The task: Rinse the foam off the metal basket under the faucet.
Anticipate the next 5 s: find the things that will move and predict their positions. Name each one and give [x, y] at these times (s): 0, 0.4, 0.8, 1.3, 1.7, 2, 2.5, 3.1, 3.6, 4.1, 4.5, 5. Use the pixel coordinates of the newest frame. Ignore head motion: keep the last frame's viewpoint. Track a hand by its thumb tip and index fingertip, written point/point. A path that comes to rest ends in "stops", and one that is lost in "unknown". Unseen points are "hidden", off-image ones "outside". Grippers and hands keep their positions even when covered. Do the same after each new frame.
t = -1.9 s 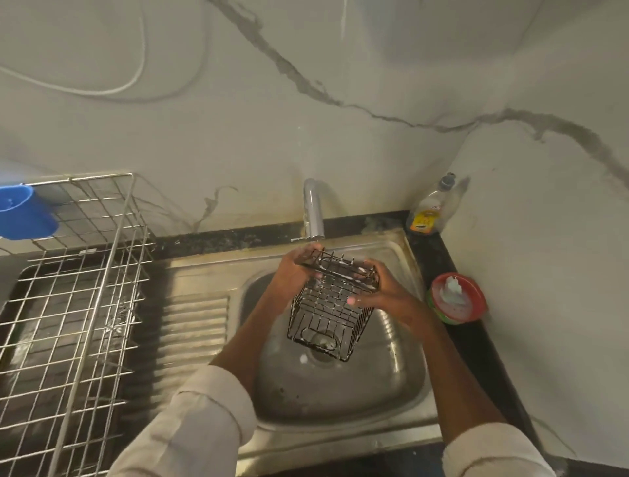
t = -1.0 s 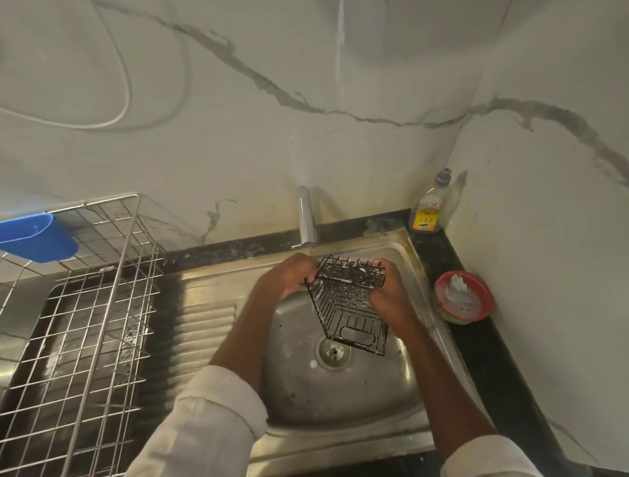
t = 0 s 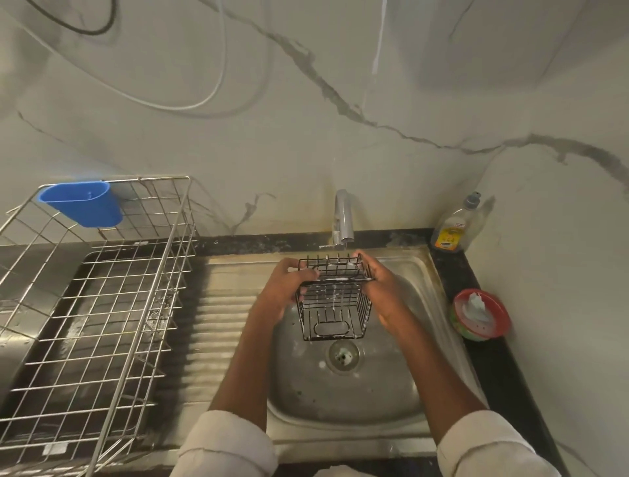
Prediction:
black wire basket: [333, 296] [315, 298] [337, 299] [366, 306] [373, 303] [375, 303] [377, 305] [380, 300] [380, 296] [364, 298] stops
left hand: [318, 276]/[304, 270] [298, 280]/[280, 277] [318, 280]/[307, 270] [355, 271]/[349, 262] [338, 264]/[351, 272] [338, 269]/[351, 265] [338, 282]/[349, 266] [339, 278]/[349, 259] [339, 282]/[351, 262] [329, 273]/[336, 267] [330, 274]/[341, 266] [325, 287]/[337, 271]
right hand: [362, 292]/[358, 251] [349, 289]/[340, 248] [372, 296]/[369, 256] [398, 313]/[393, 263] [400, 306]/[405, 265] [386, 296]/[408, 267] [378, 289]/[408, 265] [382, 299]/[412, 269] [389, 304]/[413, 275] [385, 307]/[388, 269] [385, 301]/[391, 259] [391, 305]/[387, 264]

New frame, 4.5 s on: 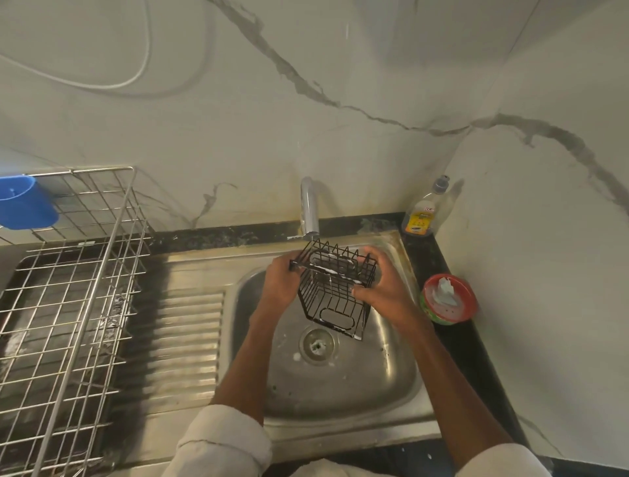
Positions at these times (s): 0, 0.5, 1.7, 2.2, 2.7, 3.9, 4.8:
black wire basket: [334, 288] [332, 292] [305, 291] [286, 301] [309, 295] [326, 286] [341, 293]
left hand: [298, 268]/[310, 258] [294, 282]/[305, 264] [278, 302]/[266, 263] [275, 329]/[252, 290] [283, 303]/[283, 270] [294, 286]/[298, 251] [307, 282]/[312, 251]
right hand: [354, 295]/[360, 250] [361, 297]/[356, 256] [336, 285]/[323, 246] [305, 267]/[296, 253] [339, 281]/[340, 257] [360, 289]/[363, 256] [374, 306]/[374, 255]

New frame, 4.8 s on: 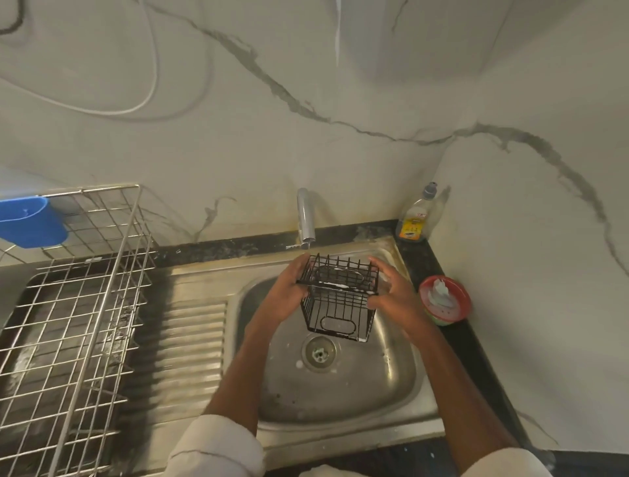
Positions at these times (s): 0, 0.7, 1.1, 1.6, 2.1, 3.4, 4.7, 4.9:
black wire basket: [338, 296] [344, 300] [332, 300] [336, 295] [315, 299] [335, 303] [321, 299] [328, 295]
left hand: [305, 288]/[310, 258] [313, 267]/[320, 256] [300, 265]/[302, 258] [304, 261]/[304, 255] [280, 265]/[285, 258] [314, 267]/[319, 269] [288, 262]/[295, 259] [291, 260]/[297, 263]
right hand: [370, 307]/[368, 259] [348, 285]/[369, 264] [332, 298]/[352, 283] [329, 300]/[355, 287] [311, 307]/[337, 294] [315, 308]/[337, 287] [316, 306]/[336, 258] [321, 300]/[346, 253]

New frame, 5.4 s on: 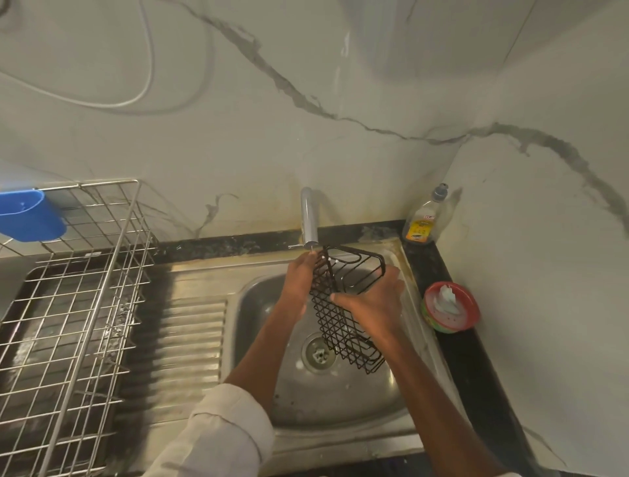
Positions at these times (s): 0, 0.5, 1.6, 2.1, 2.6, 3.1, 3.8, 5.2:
black wire basket: [350, 308] [329, 310] [348, 313] [317, 306] [336, 313] [331, 308] [327, 297] [349, 300]
left hand: [316, 253]/[327, 258] [286, 259]/[297, 261] [302, 261]/[313, 262] [274, 261]/[280, 265] [300, 261]/[305, 261] [305, 262]/[309, 255] [333, 311]/[308, 279] [310, 270]/[319, 261]
right hand: [331, 296]/[379, 267] [304, 284]/[345, 255] [331, 284]/[364, 251] [304, 276]/[336, 243] [363, 279]/[359, 269] [350, 273]/[342, 286] [326, 272]/[308, 277] [348, 293]/[377, 259]

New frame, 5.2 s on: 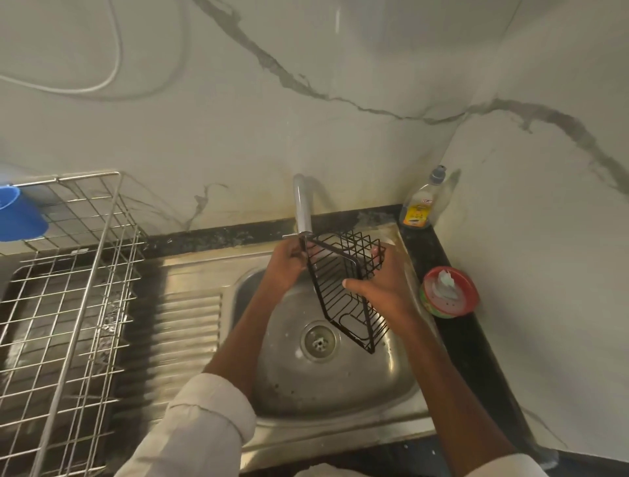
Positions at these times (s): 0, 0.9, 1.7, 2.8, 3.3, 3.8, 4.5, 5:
black wire basket: [346, 289] [323, 329] [303, 322] [280, 291] [269, 287] [281, 288] [293, 298] [299, 305]
left hand: [305, 260]/[314, 250] [295, 276]/[299, 283] [261, 270]/[266, 277] [246, 271]/[236, 238] [240, 280]/[240, 244] [254, 293]/[235, 260] [315, 310]/[263, 269] [304, 311]/[270, 280]
right hand: [344, 283]/[374, 247] [351, 271]/[350, 295] [332, 269]/[324, 289] [297, 228]/[283, 236] [293, 229]/[278, 232] [305, 236]/[290, 236] [329, 265]/[318, 247] [331, 263]/[326, 254]

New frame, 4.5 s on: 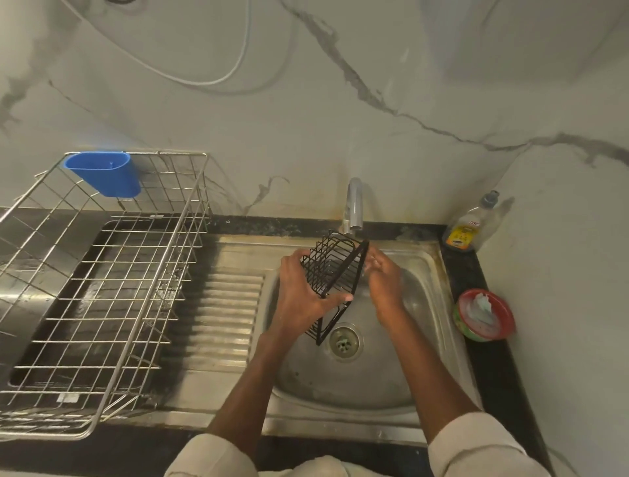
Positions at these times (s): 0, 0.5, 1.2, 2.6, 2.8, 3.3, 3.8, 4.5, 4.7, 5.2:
black wire basket: [333, 285] [338, 292] [340, 285] [340, 285] [345, 284] [346, 290] [346, 294] [337, 285] [346, 287] [359, 292]
left hand: [354, 297]/[312, 254] [343, 297]/[318, 263] [349, 312]/[321, 261] [355, 306]/[321, 261] [360, 306]/[326, 260] [360, 311]/[328, 265] [347, 309]/[331, 266] [337, 294]/[318, 250] [342, 288]/[328, 248] [334, 267]/[347, 237]
right hand: [370, 264]/[363, 246] [373, 261]/[370, 253] [375, 257]/[373, 245] [368, 246]/[369, 236] [372, 244]/[374, 235] [375, 251]/[375, 241] [379, 255]/[380, 246] [378, 249]/[374, 238] [391, 257]/[388, 243] [382, 276]/[388, 241]

